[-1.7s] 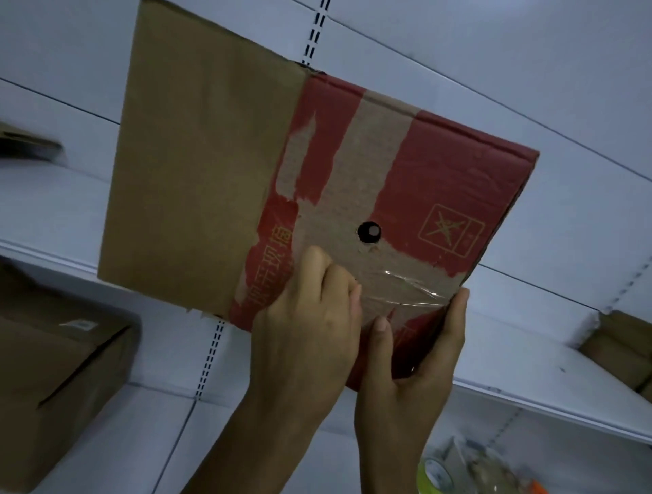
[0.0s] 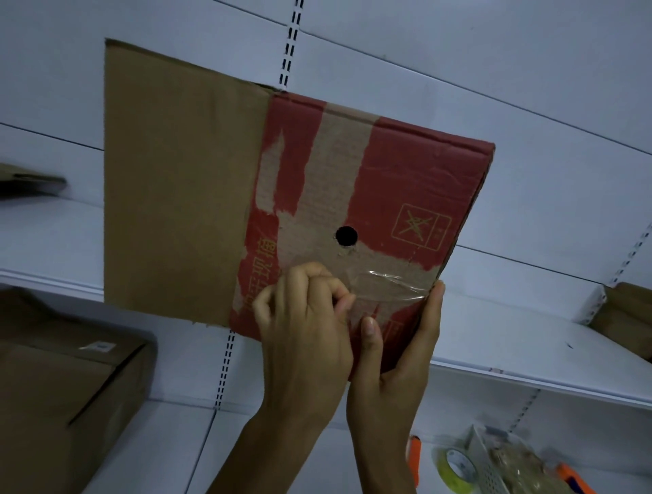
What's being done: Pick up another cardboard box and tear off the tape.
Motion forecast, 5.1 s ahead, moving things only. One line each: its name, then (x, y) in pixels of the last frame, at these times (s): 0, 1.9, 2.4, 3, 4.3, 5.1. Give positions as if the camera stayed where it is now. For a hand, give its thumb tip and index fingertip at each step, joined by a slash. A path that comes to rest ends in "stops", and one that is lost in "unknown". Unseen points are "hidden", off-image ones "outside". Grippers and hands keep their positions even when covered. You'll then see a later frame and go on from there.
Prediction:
brown cardboard box with red print: (321, 214) (407, 235) (409, 239) (387, 236) (359, 236) (290, 228)
short strip of clear tape: (387, 287) (647, 330) outside outside (632, 345) (593, 322)
left hand: (344, 291)/(340, 299) (413, 291)/(359, 250) (383, 289)/(352, 244) (414, 195)/(405, 179) (391, 155)/(370, 108) (301, 122)/(263, 69)
right hand: (373, 320)/(441, 284) (459, 300)/(424, 288) (520, 323)/(472, 306) (416, 377)/(398, 319) (466, 310)/(442, 333) (421, 258)/(414, 273)

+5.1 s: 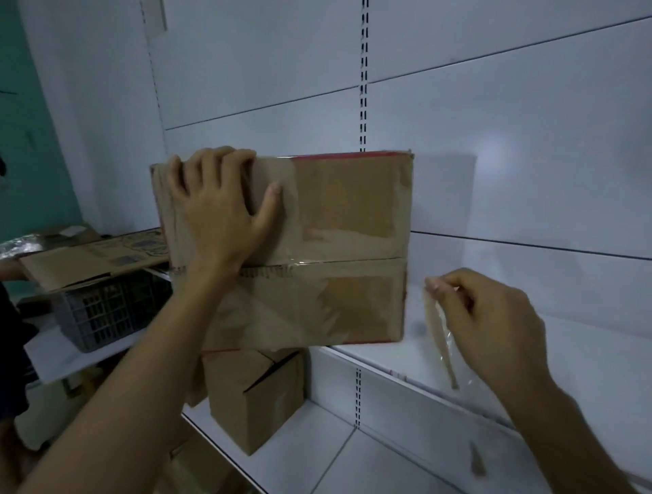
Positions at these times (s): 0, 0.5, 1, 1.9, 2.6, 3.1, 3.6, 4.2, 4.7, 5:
brown cardboard box with red print: (288, 255) (268, 251) (270, 250) (301, 239) (301, 244) (296, 248) (278, 247) (289, 235) (262, 237) (258, 240)
short strip of clear tape: (443, 351) (546, 307) (449, 331) stops
long strip of clear tape with paper residue: hidden hidden hidden (367, 260) (366, 267) (342, 362) (341, 295) (311, 287) (295, 296) (282, 300)
left hand: (271, 177)/(244, 153) (270, 170)/(233, 154) (393, 166)/(368, 126) (364, 173)/(362, 156) (362, 173)/(363, 156) (358, 176)/(351, 142) (310, 299)/(290, 257) (339, 361)/(311, 302) (293, 308)/(267, 230) (288, 305)/(264, 231)
right hand: (432, 277)/(434, 296) (424, 302)/(437, 292) (397, 323)/(409, 314) (396, 237)/(395, 213) (378, 288)/(382, 293) (348, 439)/(366, 432) (331, 267)/(352, 286) (305, 287)/(318, 275) (294, 293)/(305, 266) (281, 306)/(286, 275)

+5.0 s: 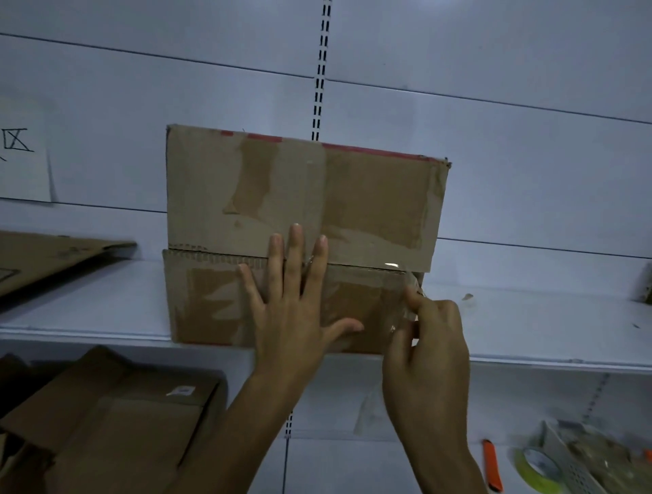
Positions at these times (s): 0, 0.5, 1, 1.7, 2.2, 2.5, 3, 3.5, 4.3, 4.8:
brown cardboard box with red print: (301, 247) (297, 246) (294, 248) (294, 246) (287, 242) (291, 242) (303, 239) (316, 236) (351, 251) (350, 251)
long strip of clear tape with paper residue: (402, 311) (386, 320) (476, 303) (463, 316) (460, 336) (440, 341) (445, 324) (450, 305) (465, 322) (457, 345)
left hand: (364, 318)/(313, 235) (360, 313)/(318, 239) (385, 342)/(420, 313) (410, 342)/(422, 302) (396, 326)/(411, 298) (402, 332)/(412, 300) unknown
right hand: (403, 317)/(396, 283) (383, 307)/(387, 264) (485, 269)/(489, 249) (458, 300)/(466, 297) (419, 274)/(442, 286) (416, 277)/(421, 292) unknown

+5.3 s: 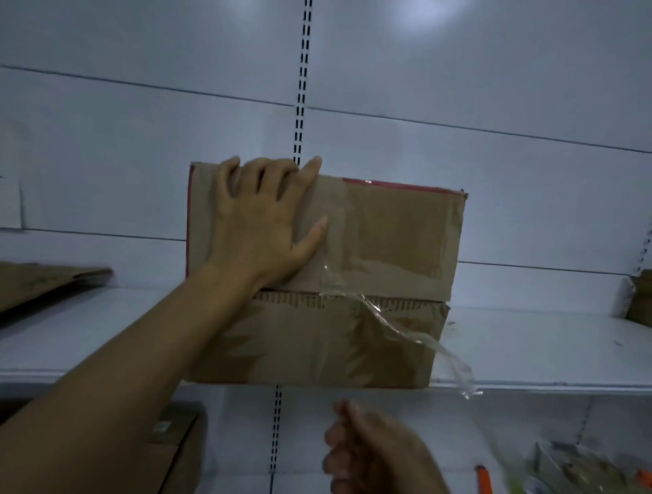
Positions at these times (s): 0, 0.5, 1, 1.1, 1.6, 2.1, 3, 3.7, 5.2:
brown cardboard box with red print: (321, 280) (321, 269) (307, 240) (308, 239) (323, 229) (330, 216) (342, 206) (345, 229) (353, 217)
left hand: (322, 214)/(308, 158) (303, 204)/(297, 171) (312, 276)/(298, 223) (315, 282)/(296, 230) (332, 261)/(320, 218) (308, 227)/(302, 239) (329, 182)/(330, 148) (299, 338)/(288, 286) (311, 300)/(289, 257)
right hand: (333, 401)/(330, 416) (389, 214)/(388, 211) (383, 285)/(431, 197) (380, 292)/(414, 220) (384, 271)/(419, 221) (361, 331)/(374, 302) (320, 316)/(338, 243) (341, 308)/(346, 310) (428, 357)/(519, 321)

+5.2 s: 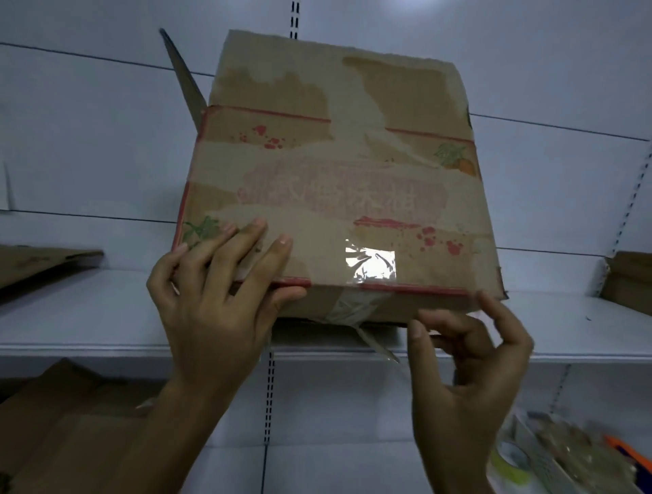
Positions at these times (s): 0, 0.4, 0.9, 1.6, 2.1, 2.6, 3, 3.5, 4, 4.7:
brown cardboard box with red print: (336, 194) (342, 190) (334, 193) (348, 194) (349, 201) (370, 185) (354, 188) (282, 175) (282, 184) (314, 189)
long strip of clear tape with paper residue: (372, 341) (372, 341) (372, 341) (372, 341) (372, 341) (372, 341) (372, 341) (372, 341) (282, 252) (309, 274)
left hand: (297, 271)/(276, 232) (310, 291)/(288, 252) (294, 254)/(274, 225) (300, 273)/(281, 241) (300, 280)/(281, 245) (331, 252)/(306, 216) (326, 273)/(297, 225) (261, 278)/(232, 237) (265, 278)/(251, 220) (295, 285)/(289, 240)
right hand: (402, 320)/(482, 286) (388, 322)/(473, 286) (521, 296)/(520, 295) (424, 293)/(426, 302) (467, 282)/(472, 276) (387, 256)/(398, 229) (353, 273)/(384, 224) (293, 275)/(308, 231) (267, 293)/(279, 247) (317, 260)/(320, 254)

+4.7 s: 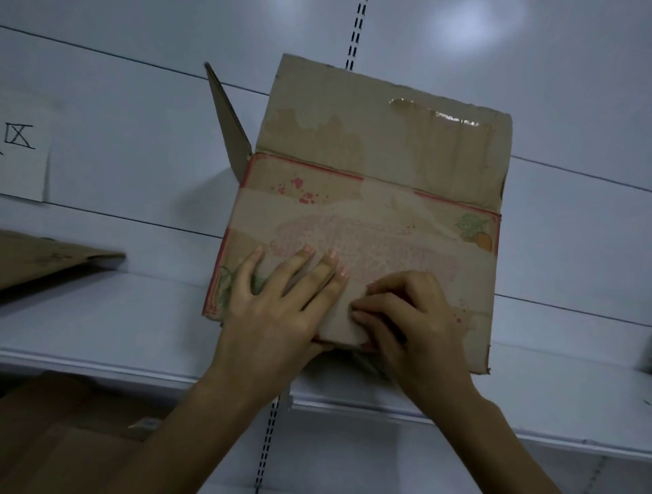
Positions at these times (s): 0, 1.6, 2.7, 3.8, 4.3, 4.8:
brown cardboard box with red print: (367, 224) (335, 299) (339, 284) (340, 283) (332, 296) (358, 283)
long strip of clear tape with paper residue: (357, 324) (362, 285) (347, 372) (343, 360) outside (495, 399)
left hand: (333, 330)/(329, 276) (336, 204)/(319, 155) (311, 316)/(303, 265) (312, 320)/(304, 272) (309, 318)/(304, 272) (334, 415)/(343, 335)
right hand: (361, 305)/(363, 297) (401, 311)/(398, 320) outside/(361, 474) (364, 350)/(361, 332) outside (404, 372)/(378, 372)

